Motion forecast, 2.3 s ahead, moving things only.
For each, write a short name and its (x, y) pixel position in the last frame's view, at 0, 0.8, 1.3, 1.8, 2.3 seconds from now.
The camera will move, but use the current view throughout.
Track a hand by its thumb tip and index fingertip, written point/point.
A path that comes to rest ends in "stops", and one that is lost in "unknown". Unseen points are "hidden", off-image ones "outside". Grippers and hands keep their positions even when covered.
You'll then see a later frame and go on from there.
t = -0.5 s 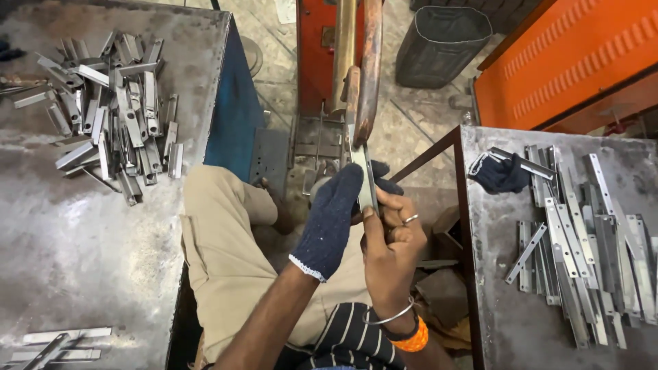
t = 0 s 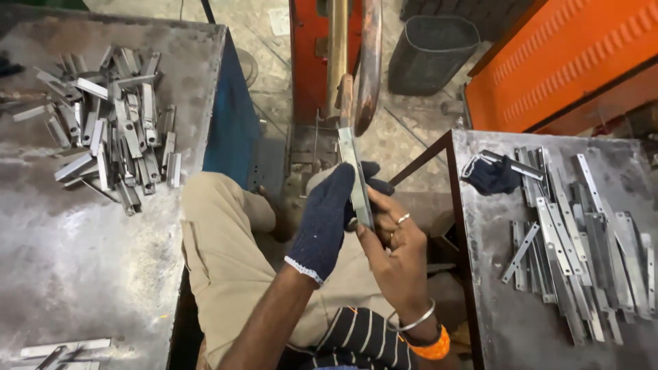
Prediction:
long silver metal channel bar: (356, 178) (349, 127) (353, 167) (256, 193) outside
left hand: (347, 169)/(374, 173) (357, 187)/(334, 139) (357, 220)/(337, 179) (251, 196)/(272, 204) (37, 364)/(49, 351)
right hand: (359, 227)/(366, 188) (354, 180)/(364, 144) (355, 216)/(362, 181) (271, 223)/(270, 204) (217, 257)/(217, 252)

